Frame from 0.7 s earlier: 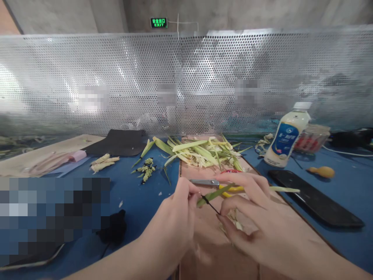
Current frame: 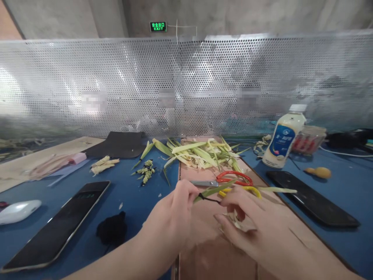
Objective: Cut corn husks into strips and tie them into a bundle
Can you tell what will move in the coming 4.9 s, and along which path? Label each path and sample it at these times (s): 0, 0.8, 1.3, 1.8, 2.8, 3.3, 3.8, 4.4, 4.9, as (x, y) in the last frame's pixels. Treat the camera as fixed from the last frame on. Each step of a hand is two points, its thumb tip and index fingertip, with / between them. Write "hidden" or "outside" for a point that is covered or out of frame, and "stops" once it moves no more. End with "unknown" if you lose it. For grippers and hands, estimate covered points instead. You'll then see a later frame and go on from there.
bundle of green corn husk strips: (208, 192) (206, 202) (189, 228) (191, 230) (198, 241) (207, 248) (203, 237) (204, 243) (203, 236)
short black string: (206, 198) (205, 202) (205, 202) (210, 200) (215, 217) (217, 204) (208, 203) (211, 210) (208, 205)
left hand: (188, 194)/(195, 204) (194, 192)/(195, 201) (196, 189)/(196, 197) (201, 188)/(201, 200) (210, 198)/(207, 211) (220, 210)/(212, 208) (207, 198)/(210, 199) (214, 209)/(220, 209) (212, 201)/(213, 205)
right hand: (223, 213)/(228, 210) (220, 211)/(232, 228) (222, 210)/(241, 229) (222, 206)/(233, 220) (231, 220)/(246, 237) (222, 205)/(217, 208) (225, 205)/(215, 206) (222, 203)/(212, 205) (220, 199)/(205, 202)

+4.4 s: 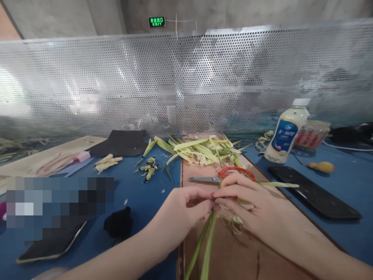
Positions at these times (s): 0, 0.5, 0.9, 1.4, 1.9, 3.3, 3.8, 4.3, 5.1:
bundle of green corn husk strips: (207, 235) (206, 229) (210, 226) (199, 234) (210, 232) (210, 231) (212, 231) (214, 232) (222, 230)
short black string: (214, 204) (211, 199) (212, 195) (213, 191) (214, 187) (212, 195) (214, 197) (213, 200) (220, 197)
left hand: (216, 203)/(223, 203) (214, 196)/(215, 199) (218, 202)/(220, 203) (214, 188)/(216, 189) (214, 187)/(214, 190) (214, 188)/(210, 195) (216, 194)/(214, 200) (212, 191)/(211, 195) (219, 200)/(221, 189)
right hand: (225, 197)/(215, 199) (222, 193)/(208, 196) (215, 194)/(204, 196) (219, 188)/(212, 189) (219, 189)/(218, 193) (226, 196)/(220, 200) (224, 195)/(214, 194) (219, 198)/(222, 211) (228, 198)/(232, 212)

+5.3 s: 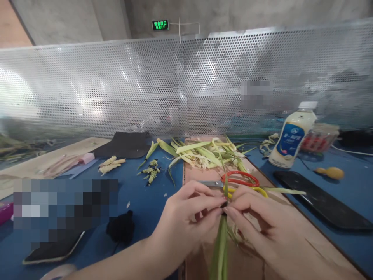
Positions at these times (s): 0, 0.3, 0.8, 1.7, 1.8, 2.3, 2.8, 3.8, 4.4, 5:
bundle of green corn husk strips: (221, 243) (221, 242) (223, 245) (227, 246) (227, 245) (224, 245) (209, 253) (216, 247) (213, 247) (216, 249)
short black string: (224, 208) (223, 209) (224, 210) (224, 207) (224, 206) (222, 206) (220, 209) (223, 212) (225, 215) (223, 216)
left hand: (219, 209)/(227, 202) (216, 207)/(226, 204) (215, 210)/(223, 209) (218, 215)/(228, 199) (218, 214)/(228, 201) (217, 210)/(227, 206) (214, 213)/(217, 217) (230, 218)/(221, 217) stops
right hand: (229, 206)/(234, 223) (230, 208)/(234, 221) (231, 207)/(235, 219) (231, 205)/(230, 216) (231, 205)/(230, 216) (229, 209)/(230, 216) (230, 209)/(235, 217) (230, 210)/(236, 220) (232, 213)/(237, 225) (234, 215)/(241, 229)

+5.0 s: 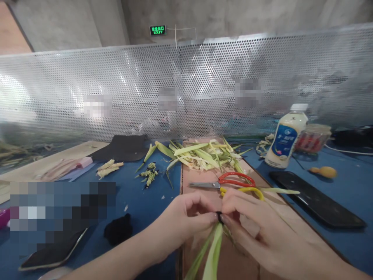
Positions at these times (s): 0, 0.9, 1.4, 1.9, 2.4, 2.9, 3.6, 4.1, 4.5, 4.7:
bundle of green corn husk strips: (212, 249) (213, 243) (210, 241) (207, 241) (204, 236) (207, 233) (200, 232) (199, 232) (202, 235) (202, 235)
short black string: (219, 217) (217, 213) (215, 210) (216, 207) (215, 203) (213, 203) (210, 199) (208, 197) (211, 200) (212, 202)
left hand: (223, 218)/(216, 218) (215, 218)/(217, 218) (211, 203)/(214, 216) (207, 199)/(208, 211) (205, 193)/(205, 206) (202, 191)/(201, 203) (193, 187)/(193, 198) (196, 187)/(196, 199) (203, 194)/(206, 199) (206, 199)/(206, 204)
right hand: (229, 216)/(236, 229) (226, 209)/(231, 221) (226, 210)/(226, 217) (229, 208)/(223, 213) (232, 210)/(228, 214) (231, 212)/(230, 222) (230, 206)/(233, 220) (227, 202)/(224, 203) (218, 200)/(221, 216) (220, 202)/(225, 220)

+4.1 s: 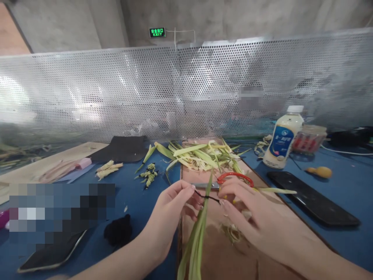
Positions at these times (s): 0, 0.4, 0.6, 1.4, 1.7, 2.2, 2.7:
bundle of green corn husk strips: (198, 232) (202, 235) (201, 234) (205, 236) (208, 235) (207, 211) (208, 223)
short black string: (207, 197) (210, 200) (211, 201) (214, 209) (216, 213) (211, 221) (206, 228)
left hand: (196, 187)/(196, 199) (202, 194)/(205, 199) (205, 199)/(205, 204) (208, 196)/(200, 226) (210, 198)/(199, 227) (213, 190)/(211, 216) (213, 215)/(206, 223)
right hand: (226, 202)/(222, 203) (217, 200)/(220, 216) (219, 202)/(224, 219) (225, 213)/(225, 230) (229, 216)/(249, 240) (237, 217)/(216, 204) unknown

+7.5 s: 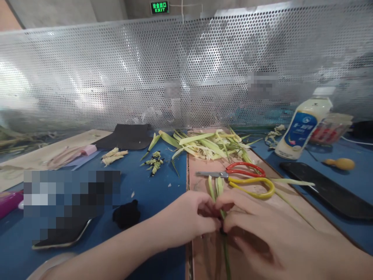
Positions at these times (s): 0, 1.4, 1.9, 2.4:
right hand: (240, 234)/(234, 236) (237, 223)/(233, 226) (236, 221)/(234, 226) unknown

